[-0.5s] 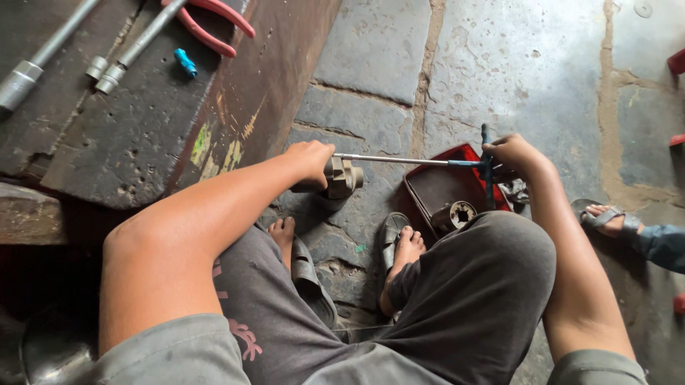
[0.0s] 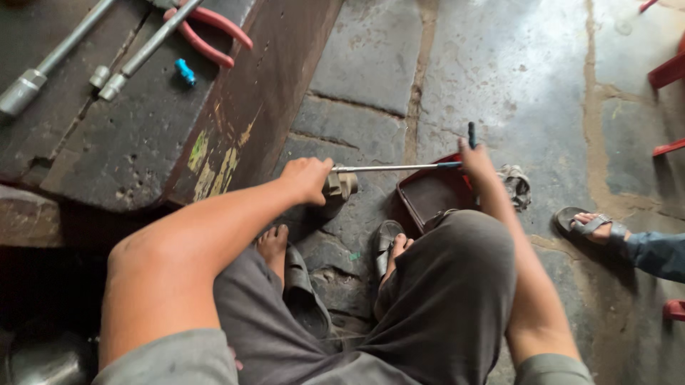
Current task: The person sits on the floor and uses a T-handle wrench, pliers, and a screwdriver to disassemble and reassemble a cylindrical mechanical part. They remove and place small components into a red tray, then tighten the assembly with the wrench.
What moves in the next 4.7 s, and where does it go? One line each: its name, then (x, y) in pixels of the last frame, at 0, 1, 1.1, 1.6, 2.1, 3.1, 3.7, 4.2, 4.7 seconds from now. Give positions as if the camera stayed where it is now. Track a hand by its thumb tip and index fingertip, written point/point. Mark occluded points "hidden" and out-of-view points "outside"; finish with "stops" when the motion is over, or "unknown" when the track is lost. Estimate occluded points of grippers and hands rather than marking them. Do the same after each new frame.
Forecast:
T-handle wrench with blue grip: (417, 167) (420, 166) (420, 165) (423, 161) (420, 151) (424, 131) (423, 166) (419, 177) (408, 179)
left hand: (320, 198)/(322, 172) (317, 196)/(322, 170) (317, 195)/(323, 168) (318, 193)/(323, 167) (318, 193)/(325, 168) (319, 195)/(326, 166) (317, 194)/(323, 168) (316, 200)/(337, 163) (317, 200)/(339, 164)
right hand: (455, 128)/(465, 143) (490, 120)/(477, 133) (516, 129)/(492, 128) (503, 133)/(491, 140) (487, 150)/(470, 147) (537, 52)/(490, 89) (495, 157)/(492, 133) (481, 185)/(454, 176) (389, 183)/(387, 179)

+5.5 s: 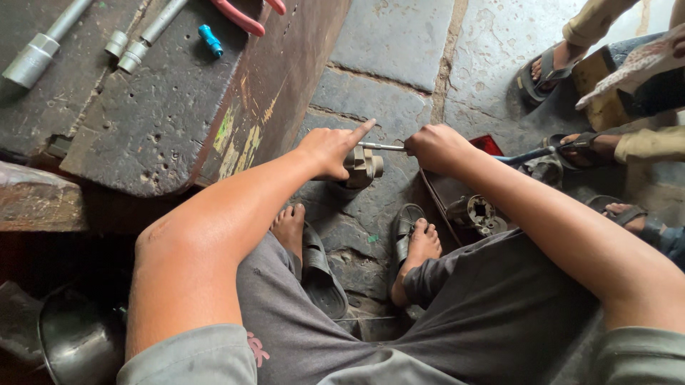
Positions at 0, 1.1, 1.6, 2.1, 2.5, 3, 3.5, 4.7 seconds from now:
T-handle wrench with blue grip: (449, 153) (454, 147) (452, 144) (450, 146) (443, 155) (445, 136) (447, 127) (445, 130)
left hand: (343, 175)/(374, 117) (343, 173)/(368, 134) (340, 172)/(364, 156) (345, 173)/(367, 156) (343, 176)/(374, 156) (344, 174)/(389, 133) (346, 173)/(365, 139) (347, 173)/(367, 137)
right hand: (418, 151)/(411, 153) (397, 150)/(406, 149) (392, 149)/(404, 148) (400, 131)/(427, 137) (469, 145)/(499, 149) (484, 106)/(509, 128) (508, 81)/(511, 120) (505, 110)/(509, 119)

